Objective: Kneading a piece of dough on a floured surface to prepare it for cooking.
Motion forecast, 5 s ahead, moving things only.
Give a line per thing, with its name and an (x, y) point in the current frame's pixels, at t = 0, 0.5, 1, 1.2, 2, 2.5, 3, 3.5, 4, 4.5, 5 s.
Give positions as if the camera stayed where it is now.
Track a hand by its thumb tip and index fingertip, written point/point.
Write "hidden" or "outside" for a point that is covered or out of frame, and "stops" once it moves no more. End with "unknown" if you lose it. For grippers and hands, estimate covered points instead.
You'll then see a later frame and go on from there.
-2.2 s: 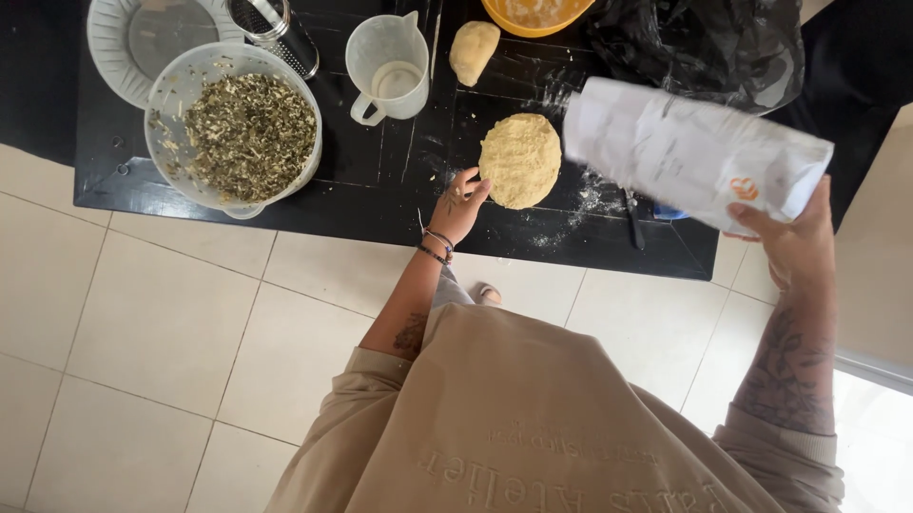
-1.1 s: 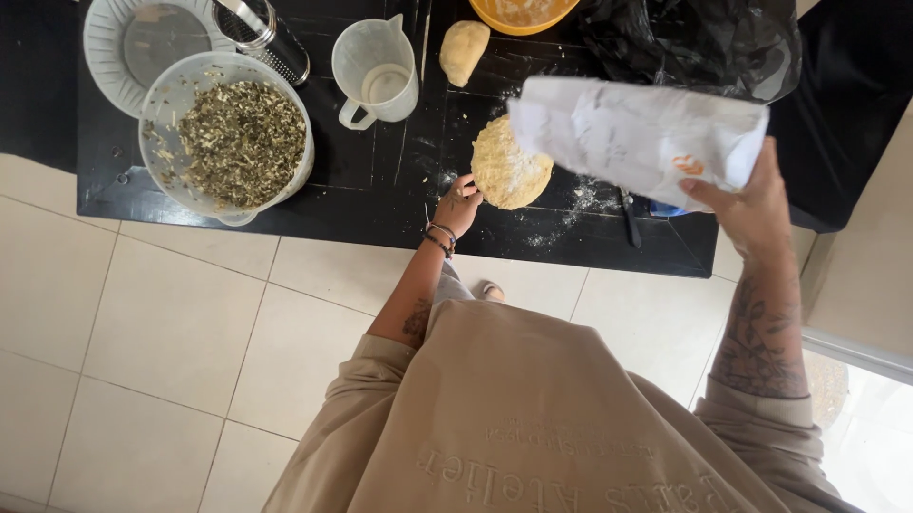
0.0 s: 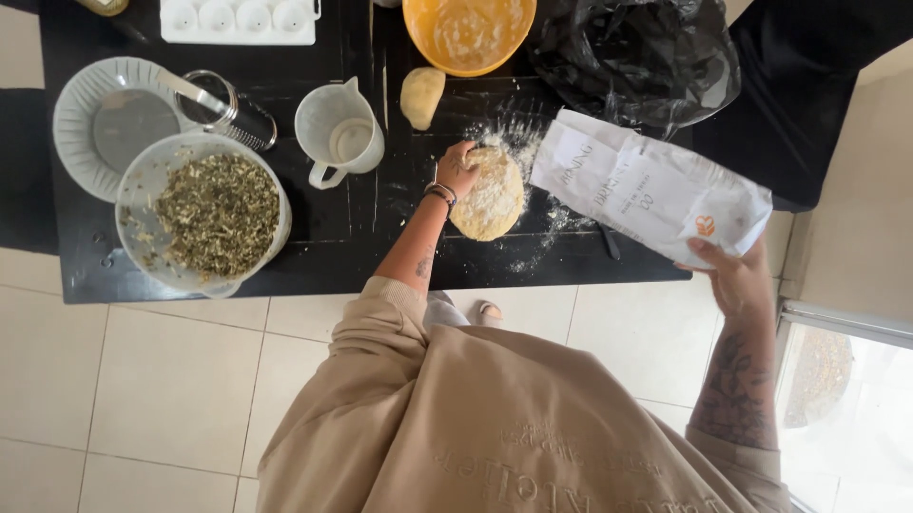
white paper flour bag: (651, 187) (554, 118) outside (297, 1) (264, 13) stops
left hand: (479, 164)/(473, 140) (498, 120)/(494, 110) outside/(290, 30) (283, 21)/(278, 40) (435, 139)/(428, 128) (437, 170)/(432, 163) (487, 171)/(472, 141) (484, 182)/(473, 173) (482, 151)/(469, 132) (479, 160)/(478, 144) (450, 147)/(450, 142)
right hand: (692, 242)/(710, 204) (579, 200)/(567, 187) (481, 128)/(491, 117) (458, 144)/(461, 112) (447, 150)/(436, 109) (480, 119)/(476, 95) (485, 168)/(503, 139) (490, 181)/(496, 167) (485, 153)/(487, 131) (490, 155)/(493, 149) (467, 161)/(469, 151)

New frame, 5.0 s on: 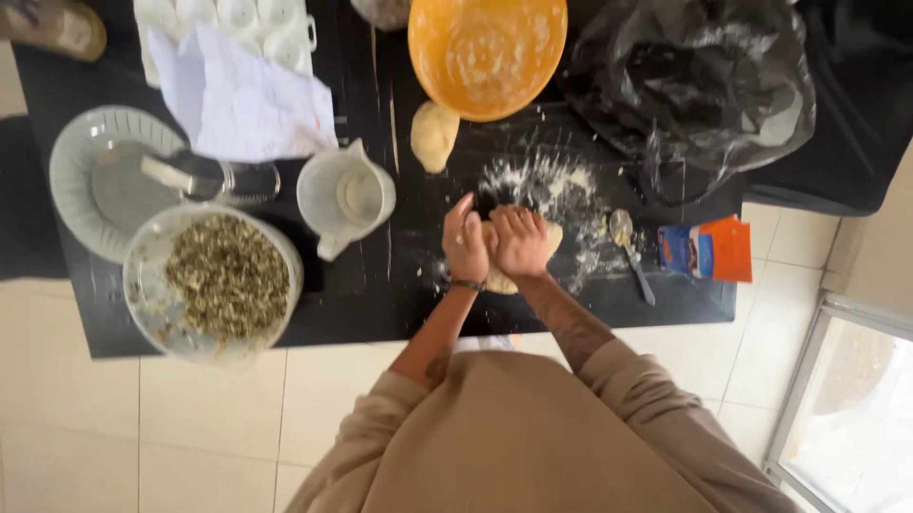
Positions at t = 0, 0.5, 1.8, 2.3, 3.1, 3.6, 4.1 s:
large piece of yellow dough: (515, 255) (514, 230) (527, 241) (513, 234) (520, 255) (516, 253) (520, 240)
left hand: (475, 214)/(474, 198) (461, 208)/(467, 201) (434, 221)/(440, 212) (464, 225)/(463, 212) (469, 232)/(466, 231) (536, 211)/(535, 204) (528, 210)/(528, 182)
right hand: (494, 220)/(496, 207) (497, 220)/(503, 199) (450, 229)/(452, 209) (540, 205)/(543, 194) (525, 208)/(549, 181) (540, 249)/(539, 243) (546, 195)/(552, 178)

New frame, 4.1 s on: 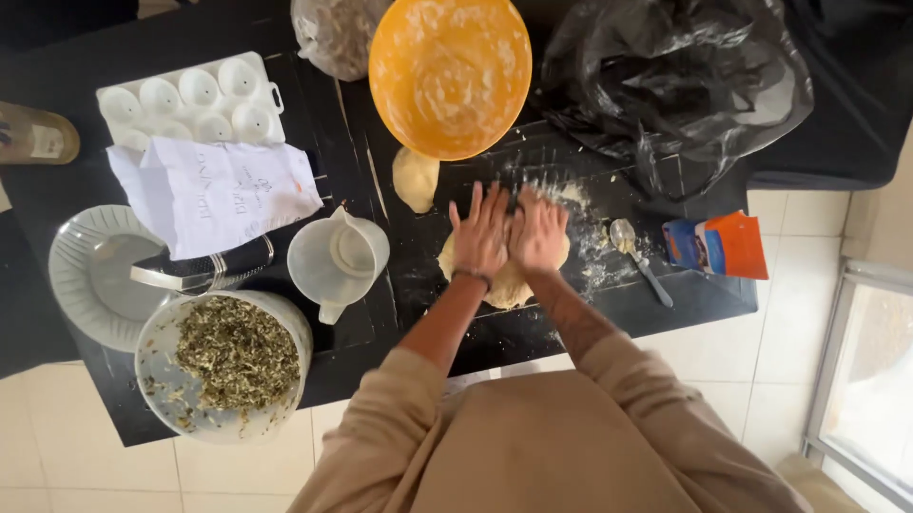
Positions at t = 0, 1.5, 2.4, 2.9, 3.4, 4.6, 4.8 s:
large piece of yellow dough: (504, 261) (491, 260) (498, 240) (492, 259) (503, 243) (503, 273) (503, 268)
left hand: (508, 229)/(504, 201) (516, 224)/(514, 195) (455, 240)/(444, 219) (437, 233)/(451, 233) (469, 237)/(452, 233) (494, 240)/(488, 219) (454, 242)/(446, 230)
right hand: (519, 216)/(523, 197) (519, 265)/(530, 260) (496, 200)/(507, 184) (490, 223)/(502, 218) (480, 193)/(493, 171) (541, 263)/(567, 230) (516, 225)/(526, 197)

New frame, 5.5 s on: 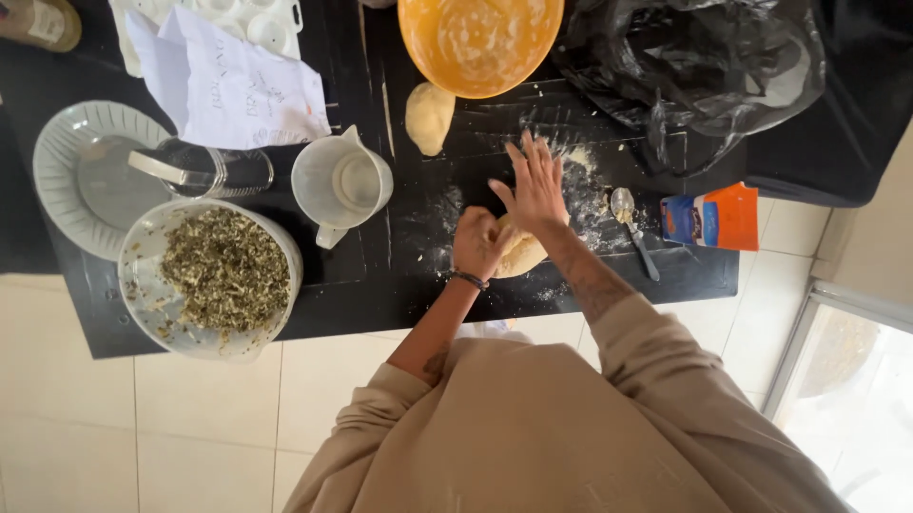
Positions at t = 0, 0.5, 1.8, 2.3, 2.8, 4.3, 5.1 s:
left hand: (505, 223)/(498, 229) (484, 235)/(479, 225) (449, 228)/(464, 226) (419, 237)/(418, 230) (460, 226)/(458, 219) (527, 204)/(528, 180) (550, 210)/(544, 204)
right hand: (495, 181)/(511, 149) (490, 169)/(500, 139) (514, 256)/(513, 232) (452, 253)/(449, 210) (515, 193)/(513, 177) (535, 206)/(553, 173) (552, 246)/(542, 241)

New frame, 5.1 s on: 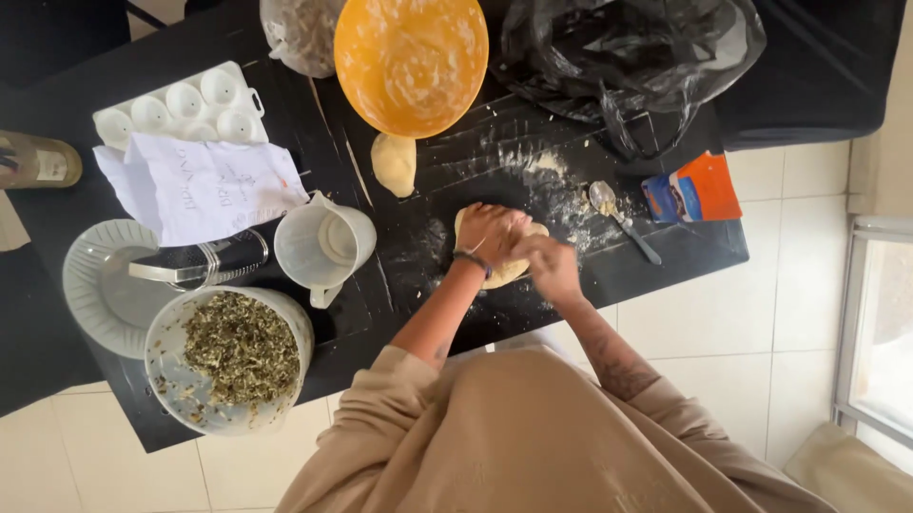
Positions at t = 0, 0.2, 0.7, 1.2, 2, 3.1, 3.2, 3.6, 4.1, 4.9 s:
large piece of yellow dough: (501, 247) (503, 251) (497, 230) (499, 252) (502, 234) (504, 216) (499, 212) (492, 232) (504, 267) (504, 249)
left hand: (522, 215)/(517, 210) (518, 257)/(515, 228) (519, 183)/(518, 151) (501, 246)/(496, 239) (511, 207)/(507, 181) (487, 184)/(485, 163) (465, 202)/(459, 189) (459, 206)/(463, 208) (488, 207)/(487, 208) (503, 214)/(503, 205)
right hand: (531, 250)/(521, 246) (545, 237)/(545, 232) (526, 169)/(533, 153) (516, 236)/(520, 242) (521, 194)/(523, 185) (507, 239)/(536, 226) (510, 234)/(533, 225) (509, 258)/(532, 239) (499, 206)/(512, 224) (517, 225)/(513, 213)

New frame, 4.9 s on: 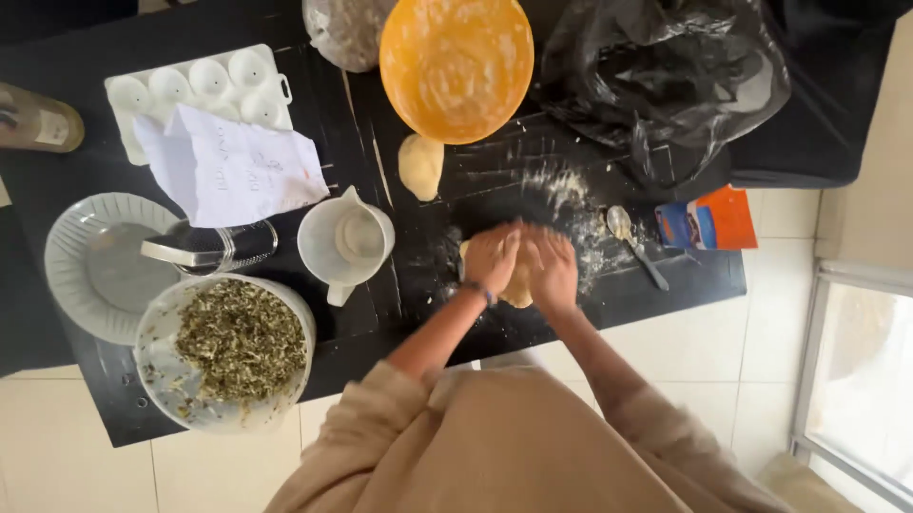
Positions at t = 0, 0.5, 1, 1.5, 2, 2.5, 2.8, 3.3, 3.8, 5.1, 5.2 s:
large piece of yellow dough: (512, 268) (509, 266) (507, 279) (511, 248) (487, 278) (505, 276) (506, 283) (498, 289) (499, 282) (499, 241) (497, 240)
left hand: (514, 233)/(513, 224) (519, 209)/(513, 187) (527, 296)/(520, 276) (544, 219)/(544, 200) (476, 230)/(477, 221) (495, 231)/(499, 225) (487, 223)/(475, 195) (497, 280)/(503, 262) (504, 226)/(493, 200) (505, 206)/(509, 192) (481, 220)/(476, 203)
right hand: (527, 245)/(524, 233) (530, 211)/(535, 199) (543, 277)/(542, 287) (523, 253)/(549, 241) (513, 229)/(518, 221) (498, 237)/(499, 236) (507, 217)/(515, 201) (520, 270)/(519, 267) (517, 215)/(520, 200) (521, 235)/(538, 211) (514, 255)/(537, 230)

